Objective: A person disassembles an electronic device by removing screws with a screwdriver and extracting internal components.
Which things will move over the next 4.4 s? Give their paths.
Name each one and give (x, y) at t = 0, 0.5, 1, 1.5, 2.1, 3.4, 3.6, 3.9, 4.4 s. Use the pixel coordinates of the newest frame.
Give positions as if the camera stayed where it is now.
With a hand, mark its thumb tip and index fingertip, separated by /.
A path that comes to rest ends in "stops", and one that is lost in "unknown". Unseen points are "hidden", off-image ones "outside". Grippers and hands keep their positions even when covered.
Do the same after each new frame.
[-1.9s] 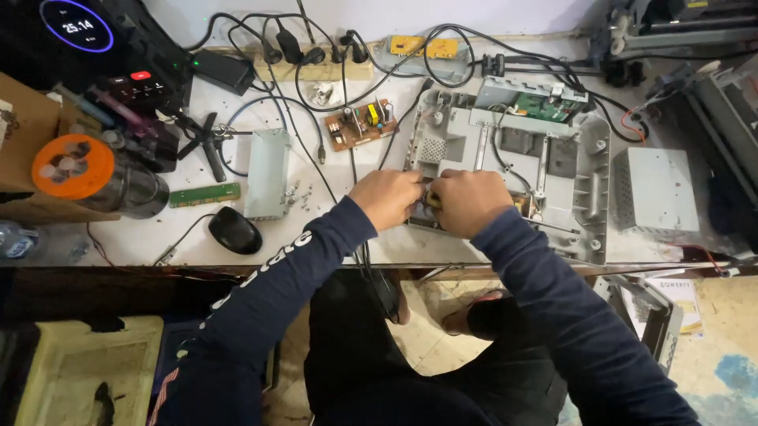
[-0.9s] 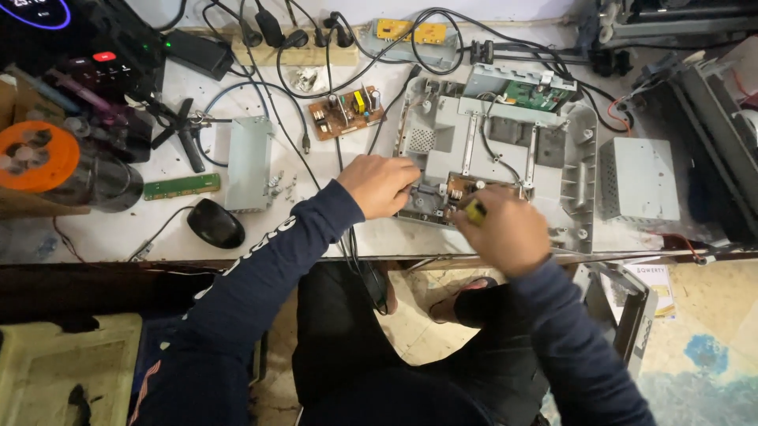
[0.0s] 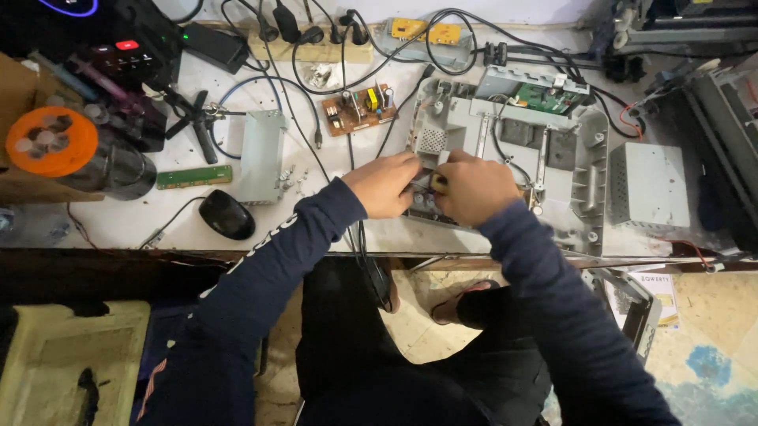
yellow-handled screwdriver: (439, 185) (444, 181) (496, 186) (474, 212) (482, 208) (483, 211) (488, 208) (488, 208) (472, 207)
left hand: (411, 189)/(411, 182) (414, 188)/(415, 183) (408, 185)/(412, 178) (410, 186)/(439, 186) (444, 200)/(444, 196) (445, 196)/(440, 196) (442, 198)/(436, 196) (439, 196)/(433, 195) (435, 196)/(432, 193)
right hand: (441, 200)/(442, 181) (439, 194)/(442, 176) (471, 192)/(479, 182) (461, 217)/(469, 198) (463, 213)/(478, 200) (458, 211)/(467, 192) (464, 207)/(474, 191) (465, 205)/(475, 189) (454, 211)/(467, 202)

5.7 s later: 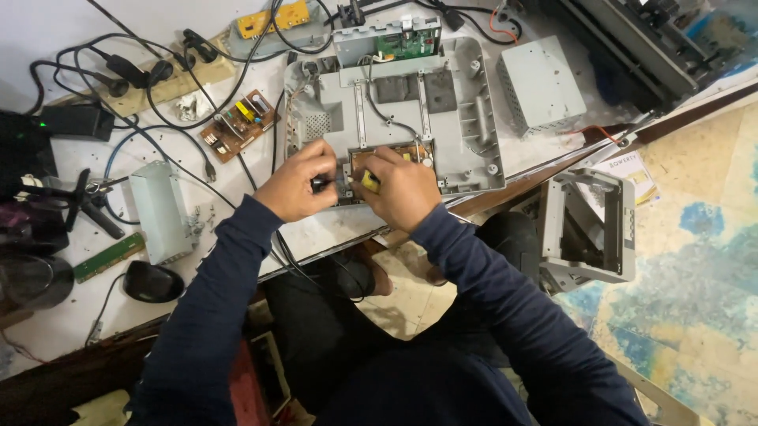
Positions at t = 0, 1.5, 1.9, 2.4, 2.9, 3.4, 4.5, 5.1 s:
yellow-handled screwdriver: (370, 181) (546, 220) (601, 86) (493, 67) (500, 97) stops
grey plastic device chassis with circuit boards: (393, 121) (387, 125) (387, 125) (387, 125) (387, 125) (389, 136) (381, 190) (372, 192)
black power socket with wires: (320, 183) hidden hidden hidden hidden hidden (378, 341) (360, 349)
left hand: (334, 186)/(330, 183) (299, 176)/(307, 174) (291, 160)/(285, 148) (290, 136)/(271, 127) (277, 119)/(269, 130) (276, 121)/(276, 133) (348, 291)/(333, 264) (333, 290)/(342, 280)
right hand: (357, 188)/(361, 174) (512, 211)/(531, 181) (575, 100)/(607, 67) (490, 79)/(505, 68) (521, 174)/(522, 188) (462, 189)/(442, 216) (468, 191)/(469, 204) (420, 234)/(428, 216)

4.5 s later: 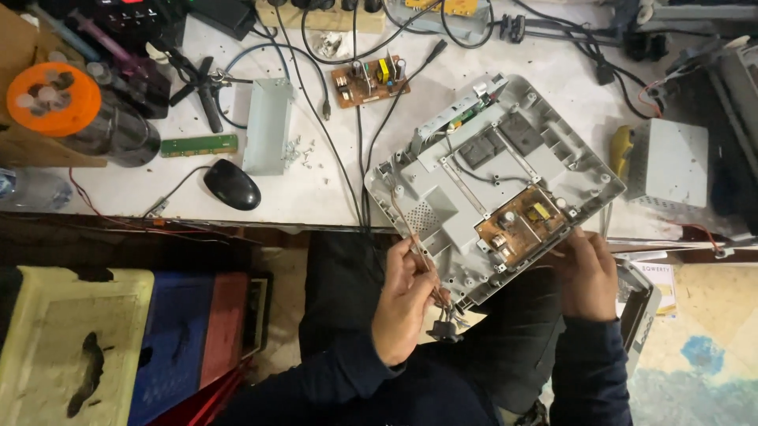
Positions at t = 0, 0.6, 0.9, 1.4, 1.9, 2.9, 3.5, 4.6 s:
grey plastic device chassis with circuit boards: (495, 195) (493, 193) (489, 183) (506, 168) (500, 162) (495, 150) (462, 137) (457, 119)
black power socket with wires: (444, 330) (414, 330) (422, 331) (478, 342) (443, 278) (404, 254) (386, 242) (392, 215)
left hand: (433, 273)/(425, 242) (412, 265)/(417, 260) (422, 259)/(431, 271) (475, 294)/(479, 274) (449, 287)/(452, 261) (402, 205)/(397, 194) (389, 197)/(388, 184) (393, 199)/(391, 185)
right hand: (575, 231)/(571, 243) (546, 250)/(536, 237) (564, 234)/(555, 207) (602, 222)/(585, 218) (510, 244)/(518, 251) (415, 190)/(415, 189) (408, 186)/(407, 181) (406, 174)/(409, 179)

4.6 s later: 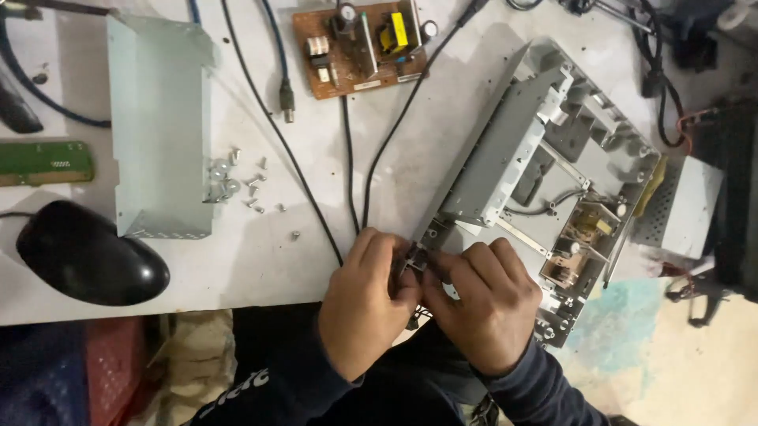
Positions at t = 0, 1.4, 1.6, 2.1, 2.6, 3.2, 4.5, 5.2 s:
grey plastic device chassis with circuit boards: (539, 195) (571, 209) (534, 209) (479, 193) (498, 200) (557, 211) (571, 225) (573, 230)
black power socket with wires: (413, 319) (433, 335) hidden hidden hidden (418, 339) (432, 351) (433, 353)
left hand: (404, 275)/(404, 257) (411, 271)/(422, 262) (396, 277)/(391, 278) (385, 294)/(375, 281) (396, 280)/(391, 271) (404, 272)/(408, 262) (413, 275)/(424, 268) (410, 274)/(416, 264)
right hand: (434, 253)/(439, 263) (437, 264)/(445, 261) (418, 264)/(429, 251) (411, 253)/(430, 252) (421, 259)/(430, 242) (440, 264)/(442, 274) (443, 266)/(447, 271) (450, 273)/(459, 288)

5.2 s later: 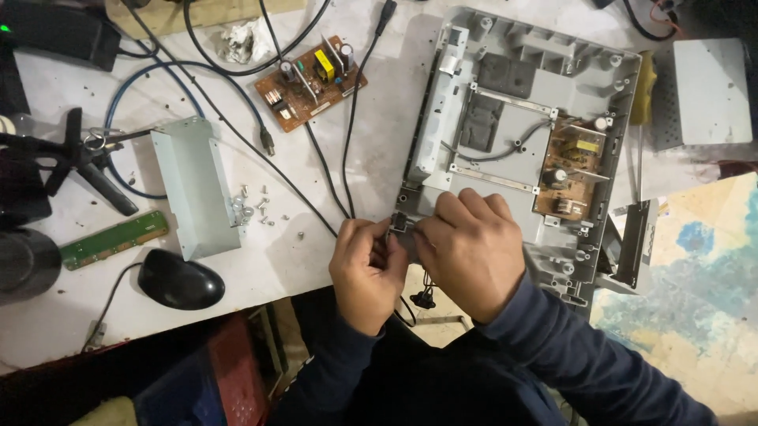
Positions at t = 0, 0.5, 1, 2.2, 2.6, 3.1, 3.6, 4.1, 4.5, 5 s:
grey plastic device chassis with circuit boards: (515, 151) (526, 149) (526, 154) (540, 152) (536, 155) (542, 158) (531, 203) (475, 152) (452, 175) (452, 243)
black power socket with wires: (423, 298) hidden hidden hidden (456, 296) hidden hidden hidden (590, 285) (575, 306)
left hand: (387, 237)/(388, 226) (390, 237)/(395, 226) (390, 235)/(390, 223) (421, 216)/(411, 232) (407, 232)/(407, 216) (412, 235)/(415, 230) (494, 328)/(489, 330) (550, 267)/(539, 272) (505, 317)/(500, 287) (501, 292)/(518, 276)
right hand: (418, 226)/(430, 236) (422, 220)/(430, 230) (441, 277)/(443, 268) (557, 298)/(519, 290) (561, 288)/(539, 267) (583, 286)/(552, 273) (670, 245)/(614, 226) (597, 134)/(596, 164) (623, 169)/(603, 158) (528, 296)/(528, 275)

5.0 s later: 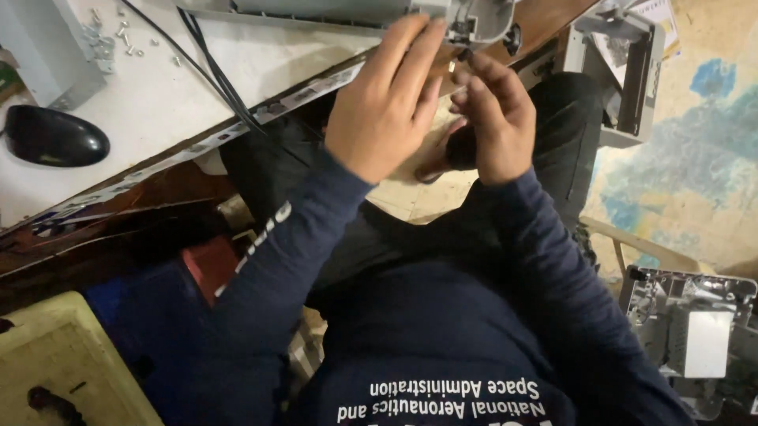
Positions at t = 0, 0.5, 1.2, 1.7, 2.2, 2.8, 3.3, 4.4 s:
grey plastic device chassis with circuit boards: (355, 9) outside outside outside outside outside outside outside
black power socket with wires: (513, 39) (539, 33) (539, 29) (541, 24) (534, 20) (528, 20) stops
left hand: (432, 72)/(440, 27) (440, 39)/(450, 34) (446, 50)/(447, 20) (449, 34)/(454, 22) (447, 41)/(445, 36) (451, 61)/(452, 31) unknown
right hand: (472, 82)/(472, 59) (527, 24)/(472, 46) (524, 13)/(472, 40) (522, 6)/(476, 47) (504, 10)/(475, 40) outside/(496, 49) outside outside

